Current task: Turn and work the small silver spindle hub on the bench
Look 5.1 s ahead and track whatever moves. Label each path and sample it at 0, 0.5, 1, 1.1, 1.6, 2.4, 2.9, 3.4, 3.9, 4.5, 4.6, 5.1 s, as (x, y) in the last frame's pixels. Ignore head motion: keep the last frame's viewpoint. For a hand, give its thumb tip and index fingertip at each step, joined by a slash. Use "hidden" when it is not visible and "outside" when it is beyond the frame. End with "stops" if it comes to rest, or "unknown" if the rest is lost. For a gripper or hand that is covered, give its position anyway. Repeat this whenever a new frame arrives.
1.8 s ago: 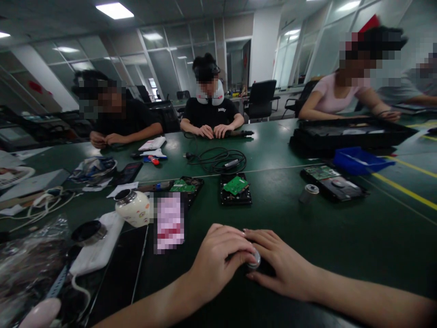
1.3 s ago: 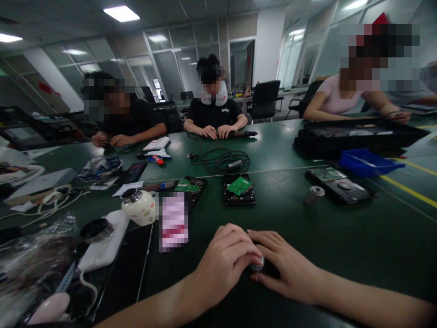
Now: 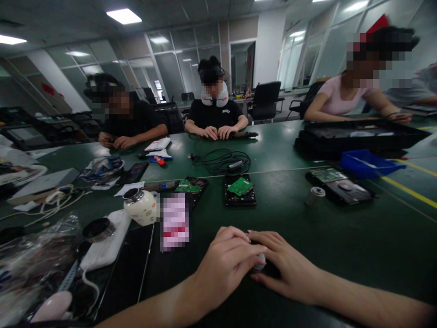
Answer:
left hand: (262, 260)/(270, 252) (233, 230)/(234, 227) (251, 246)/(251, 245) (252, 252)/(253, 253) (251, 254)/(257, 259) (233, 230)/(228, 241) (260, 269)/(256, 243) (262, 287)/(252, 230) (265, 292)/(256, 234) (265, 291)/(259, 240) (265, 291)/(260, 241) (266, 289)/(262, 250)
right hand: (257, 279)/(245, 251) (258, 282)/(245, 251) (258, 282)/(244, 251) (258, 281)/(244, 250) (257, 281)/(245, 254) (257, 281)/(245, 251) (257, 280)/(244, 252) (261, 267)/(249, 252) (262, 242)/(261, 245) (276, 238)/(273, 236) (269, 247)/(266, 245) (252, 257)/(254, 258)

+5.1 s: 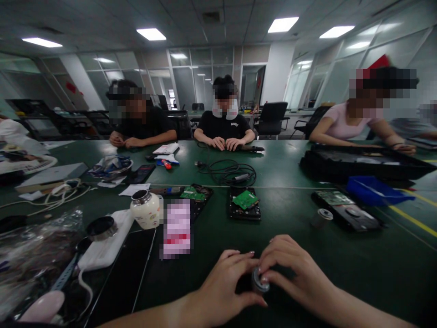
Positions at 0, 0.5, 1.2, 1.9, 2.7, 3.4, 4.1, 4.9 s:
left hand: (271, 315)/(267, 269) (270, 316)/(266, 265) (270, 315)/(267, 273) (270, 315)/(267, 268) (270, 311)/(266, 276) (270, 315)/(267, 273) (271, 313)/(266, 275) (272, 314)/(258, 252)
right hand: (260, 277)/(261, 278) (259, 278)/(268, 277) (263, 282)/(258, 283) (288, 251)/(283, 247) (268, 281)/(268, 293) (276, 267)/(281, 269) (268, 276)/(271, 283) (264, 284)/(265, 273)

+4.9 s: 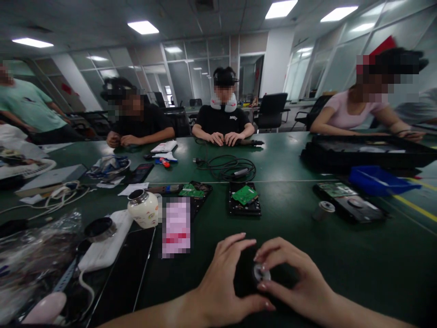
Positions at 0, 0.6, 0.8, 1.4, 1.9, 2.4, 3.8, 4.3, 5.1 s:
small silver cylindrical spindle hub: (262, 272) (264, 279) (264, 279) (259, 275) (263, 282) (262, 282) (260, 276) (262, 278) (264, 277)
left hand: (272, 310)/(257, 247) (269, 279)/(271, 273) (266, 276)/(269, 272) (247, 248)/(251, 247) (268, 274)/(275, 279) (268, 278)/(277, 280) (239, 239)/(236, 236) (263, 270)/(258, 263) (268, 279)/(265, 268)
right hand: (263, 280)/(263, 270) (263, 310)/(249, 271) (260, 302)/(251, 278) (261, 301)/(248, 270) (259, 299)/(252, 279) (260, 297)/(252, 281) (259, 300)/(246, 270) (259, 298)/(246, 270) (259, 295)/(249, 273)

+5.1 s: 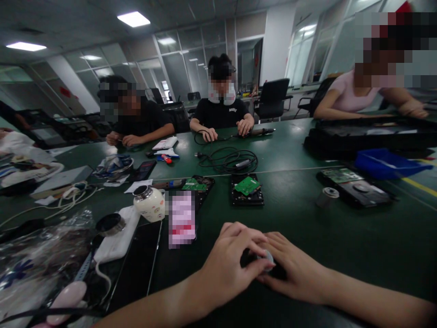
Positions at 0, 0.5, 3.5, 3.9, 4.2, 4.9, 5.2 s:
left hand: (271, 263)/(267, 253) (256, 241)/(249, 233) unknown
right hand: (263, 278)/(253, 259) (263, 282)/(252, 257) (260, 279)/(249, 255) (260, 280)/(249, 255) (260, 279)/(249, 255) (259, 281)/(251, 251) (258, 282)/(250, 249)

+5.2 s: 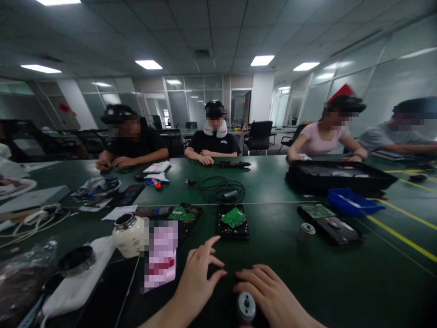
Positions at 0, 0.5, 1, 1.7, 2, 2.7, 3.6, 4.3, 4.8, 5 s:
left hand: (221, 270)/(220, 239) (244, 306)/(249, 297) (245, 311)/(252, 288) (246, 292)/(245, 286) (222, 266)/(223, 264) (251, 304)/(246, 294) outside/(239, 266) outside/(253, 296) outside/(253, 294) outside/(252, 293)
right hand: outside/(234, 294) outside/(234, 297) outside/(235, 300) outside/(235, 298) outside/(236, 297) outside/(235, 297) (254, 312)/(244, 281) (278, 268)/(272, 262) (273, 275)/(272, 279) (254, 295)/(253, 302)

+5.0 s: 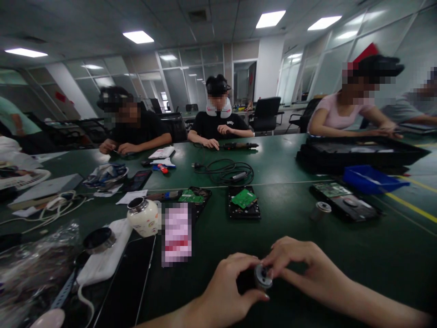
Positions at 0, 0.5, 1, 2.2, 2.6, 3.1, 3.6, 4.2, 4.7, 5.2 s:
right hand: (271, 270)/(270, 276) (266, 272)/(269, 283) (265, 274)/(270, 285) (280, 260)/(281, 264) (261, 279)/(263, 283) (263, 273)/(264, 278) (266, 271)/(268, 274) (289, 243)/(290, 245) (265, 276)/(262, 283) (263, 275)/(261, 283)

